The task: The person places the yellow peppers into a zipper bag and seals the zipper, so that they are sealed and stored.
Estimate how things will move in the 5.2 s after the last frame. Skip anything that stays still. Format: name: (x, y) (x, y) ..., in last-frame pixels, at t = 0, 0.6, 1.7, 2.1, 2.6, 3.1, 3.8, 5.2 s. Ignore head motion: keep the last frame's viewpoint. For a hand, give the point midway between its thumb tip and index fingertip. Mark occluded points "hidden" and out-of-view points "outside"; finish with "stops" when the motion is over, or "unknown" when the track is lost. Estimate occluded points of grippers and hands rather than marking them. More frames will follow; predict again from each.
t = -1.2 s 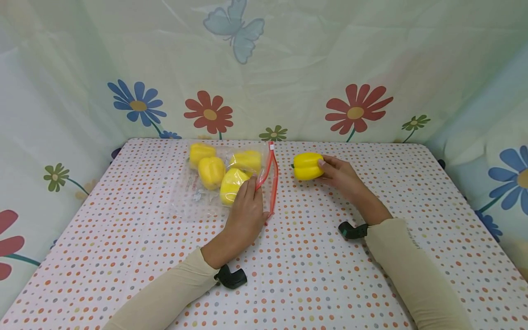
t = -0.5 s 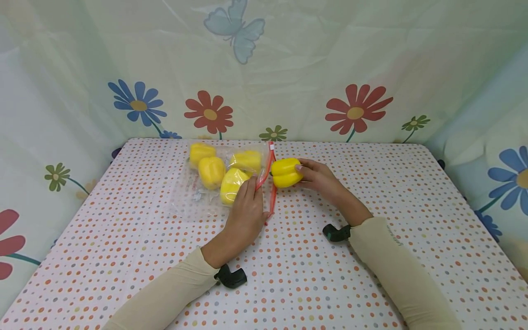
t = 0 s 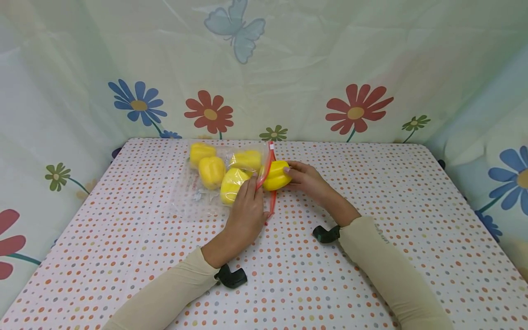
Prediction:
yellow bell pepper: (276, 175) (273, 176) (260, 178) (258, 177) (255, 177) (254, 176) (248, 176) (252, 179)
left hand: (276, 201) (276, 201) (278, 199) (277, 198) (277, 199) (276, 199) (276, 198) (286, 196)
right hand: (296, 166) (294, 167) (286, 176) (285, 176) (287, 173) (289, 174) (285, 174) (295, 152)

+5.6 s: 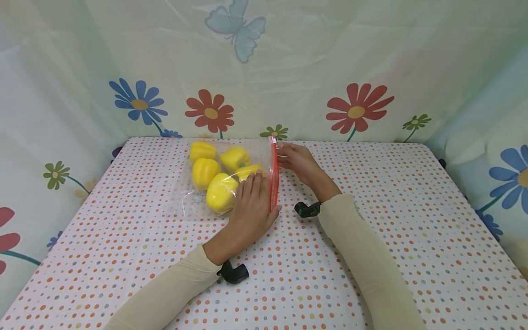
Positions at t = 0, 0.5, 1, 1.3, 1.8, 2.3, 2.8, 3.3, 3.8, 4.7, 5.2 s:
left hand: (286, 192) (285, 189) (276, 141) (271, 133) (277, 135) (278, 135) (276, 131) (277, 131) (274, 130) stops
right hand: (290, 146) (287, 140) (286, 139) (285, 136) (282, 134) (281, 136) (280, 144) (283, 156) (283, 170) (283, 200) (284, 220)

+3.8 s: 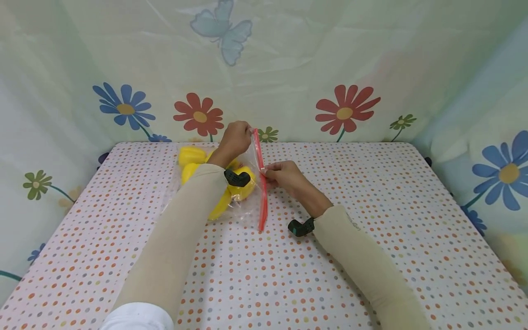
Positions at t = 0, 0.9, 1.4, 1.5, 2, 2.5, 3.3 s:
yellow bell pepper: (243, 184) (243, 184) (243, 184) (243, 184) (243, 184) (242, 184) (265, 187)
clear plastic bag with red zipper: (223, 182) (223, 182) (223, 182) (223, 182) (224, 183) (222, 183) (246, 184)
left hand: (264, 132) (265, 131) (263, 130) (263, 130) (266, 134) (266, 137) (237, 160)
right hand: (273, 171) (274, 202) (276, 222) (277, 225) (276, 200) (275, 174) (304, 174)

